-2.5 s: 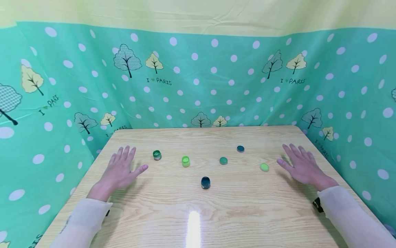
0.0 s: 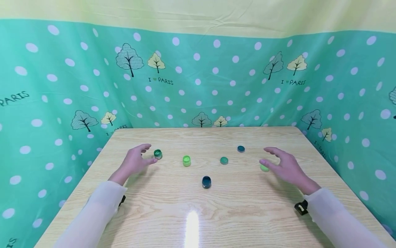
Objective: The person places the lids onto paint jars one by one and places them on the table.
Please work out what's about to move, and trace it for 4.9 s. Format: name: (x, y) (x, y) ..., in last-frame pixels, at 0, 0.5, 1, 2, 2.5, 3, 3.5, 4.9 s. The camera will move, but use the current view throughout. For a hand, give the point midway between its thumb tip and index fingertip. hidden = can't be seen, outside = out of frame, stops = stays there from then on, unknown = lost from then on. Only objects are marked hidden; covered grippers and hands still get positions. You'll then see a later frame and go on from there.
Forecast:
dark green paint jar: (158, 154) (158, 154) (158, 154) (158, 154) (159, 155) (165, 156) (172, 158) (176, 165)
left hand: (150, 153) (152, 152) (155, 154) (157, 156) (159, 157) (165, 159) (171, 161) (175, 170)
right hand: (262, 155) (260, 156) (258, 156) (252, 157) (247, 158) (243, 158) (239, 159) (226, 160)

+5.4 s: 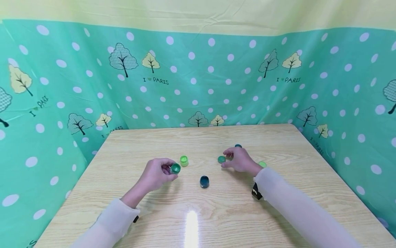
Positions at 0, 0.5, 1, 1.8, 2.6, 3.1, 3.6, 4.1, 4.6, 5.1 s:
dark green paint jar: (175, 169) (177, 172) (178, 173) (182, 177) (185, 181) (188, 182) (190, 183) (191, 184) stops
dark green jar lid: (222, 159) (222, 159) (221, 160) (220, 157) (220, 160) (220, 161) (218, 164) (216, 166) (213, 168) (211, 170)
left hand: (173, 174) (176, 176) (177, 179) (181, 182) (184, 185) (186, 187) (188, 188) (190, 189) stops
right hand: (221, 160) (220, 161) (218, 161) (217, 159) (218, 162) (217, 164) (215, 166) (212, 168) (210, 171) (207, 174)

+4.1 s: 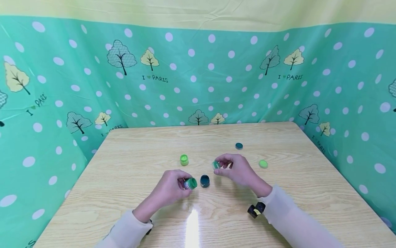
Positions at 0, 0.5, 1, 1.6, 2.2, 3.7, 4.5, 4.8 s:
dark green jar lid: (216, 165) (213, 167) (211, 170) (208, 175) (207, 179) (204, 182) stops
left hand: (190, 189) (192, 189) (192, 187) (194, 187) (197, 187) stops
right hand: (213, 168) (210, 170) (207, 174) (204, 178) (203, 182) (201, 186) stops

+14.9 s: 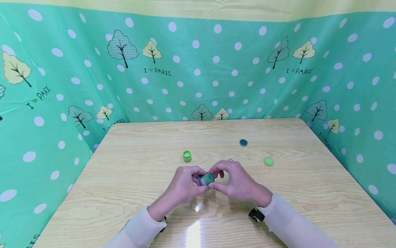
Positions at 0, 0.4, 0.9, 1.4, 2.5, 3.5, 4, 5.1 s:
dark green paint jar: (204, 180) (204, 179) (204, 179) (205, 178) (196, 168) (175, 156) (168, 151) (159, 152)
dark green jar lid: (210, 178) (210, 177) (210, 176) (209, 176) (198, 166) (176, 153) (169, 148) (159, 149)
left hand: (206, 185) (206, 184) (206, 184) (206, 183) (198, 172) (174, 158) (167, 153) (156, 154)
right hand: (207, 184) (207, 184) (206, 183) (207, 182) (213, 172) (220, 170) (222, 170) (223, 171)

